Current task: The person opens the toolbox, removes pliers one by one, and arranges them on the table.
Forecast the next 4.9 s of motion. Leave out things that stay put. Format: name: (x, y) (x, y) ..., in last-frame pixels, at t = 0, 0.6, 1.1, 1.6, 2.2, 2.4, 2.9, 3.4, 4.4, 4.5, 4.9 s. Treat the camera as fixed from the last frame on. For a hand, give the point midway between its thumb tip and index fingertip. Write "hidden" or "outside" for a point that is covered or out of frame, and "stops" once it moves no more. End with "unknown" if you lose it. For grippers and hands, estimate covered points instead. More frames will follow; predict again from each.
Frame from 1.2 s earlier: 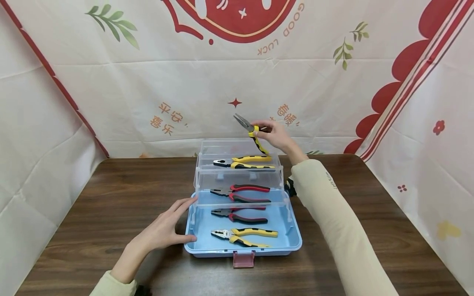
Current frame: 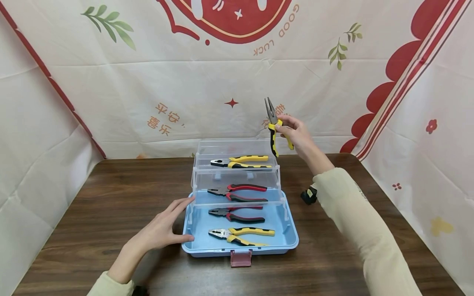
yellow and black needle-nose pliers: (276, 127) (293, 136) (302, 150) (305, 165) (303, 183) (301, 188) (298, 197) (299, 201) (298, 205) stops
right hand: (283, 121) (301, 131) (308, 145) (311, 160) (310, 177) (308, 183) (305, 191) (305, 196) (306, 201) (306, 201) (308, 193)

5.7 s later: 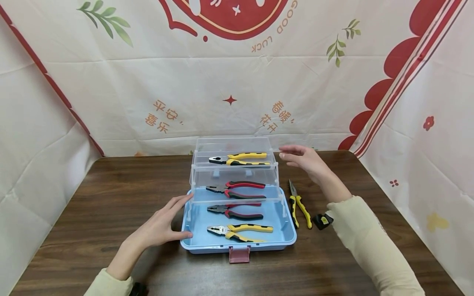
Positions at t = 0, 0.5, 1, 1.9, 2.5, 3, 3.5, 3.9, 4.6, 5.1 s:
yellow and black combination pliers: (233, 160) (233, 160) (233, 160) (234, 161) (234, 161) (235, 160) (235, 159) (236, 160) (246, 145) (255, 134)
right hand: (287, 152) (266, 144) (241, 151) (237, 156) (236, 160) (235, 160) (235, 161) (236, 160) (245, 141) (257, 129)

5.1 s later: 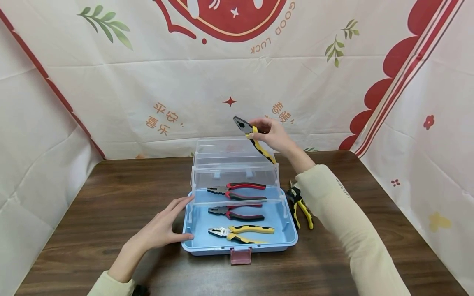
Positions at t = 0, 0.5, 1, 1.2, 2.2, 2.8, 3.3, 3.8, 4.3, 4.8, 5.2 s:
yellow and black combination pliers: (255, 135) (272, 132) (287, 143) (292, 150) (311, 184) (314, 199) stops
right hand: (256, 130) (275, 124) (292, 134) (298, 141) (316, 175) (318, 190) (316, 194) (317, 195) (319, 191) (313, 172) (294, 162)

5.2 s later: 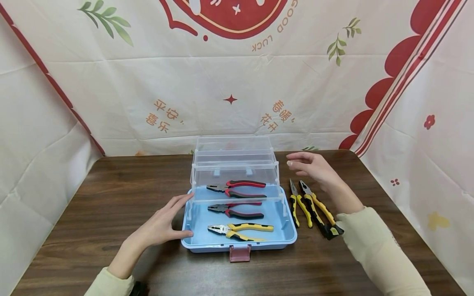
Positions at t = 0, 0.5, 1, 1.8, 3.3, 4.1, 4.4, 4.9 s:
red and black combination pliers: (230, 189) (230, 189) (230, 189) (231, 189) (233, 192) (243, 168) (253, 161) (273, 160)
right hand: (295, 160) (258, 165) (237, 179) (232, 185) (233, 193) (242, 166) (254, 159) (275, 156)

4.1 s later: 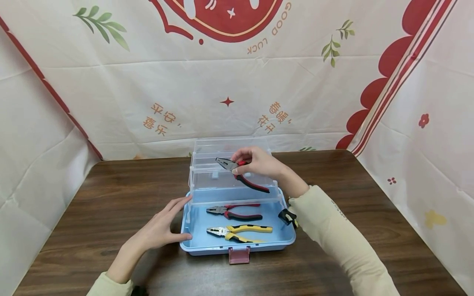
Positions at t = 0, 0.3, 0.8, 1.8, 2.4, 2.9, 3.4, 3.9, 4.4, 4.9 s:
red and black combination pliers: (241, 169) (250, 162) (270, 161) (310, 172) (322, 181) (330, 195) (328, 199) stops
right hand: (240, 167) (251, 161) (272, 157) (311, 166) (324, 176) (331, 187) (330, 193) (330, 194) (307, 171) (246, 195)

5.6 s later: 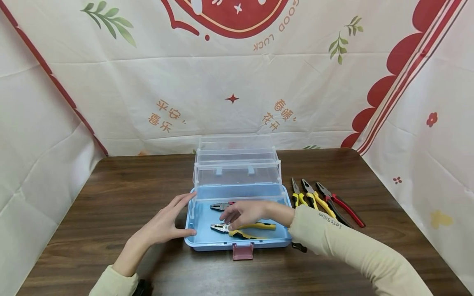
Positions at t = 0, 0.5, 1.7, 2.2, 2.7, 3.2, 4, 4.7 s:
yellow and black combination pliers: (237, 229) (238, 235) (240, 232) (245, 220) (269, 200) (301, 193) (339, 190) (353, 197)
right hand: (232, 225) (239, 233) (241, 233) (244, 223) (268, 201) (300, 192) (337, 185) (351, 191)

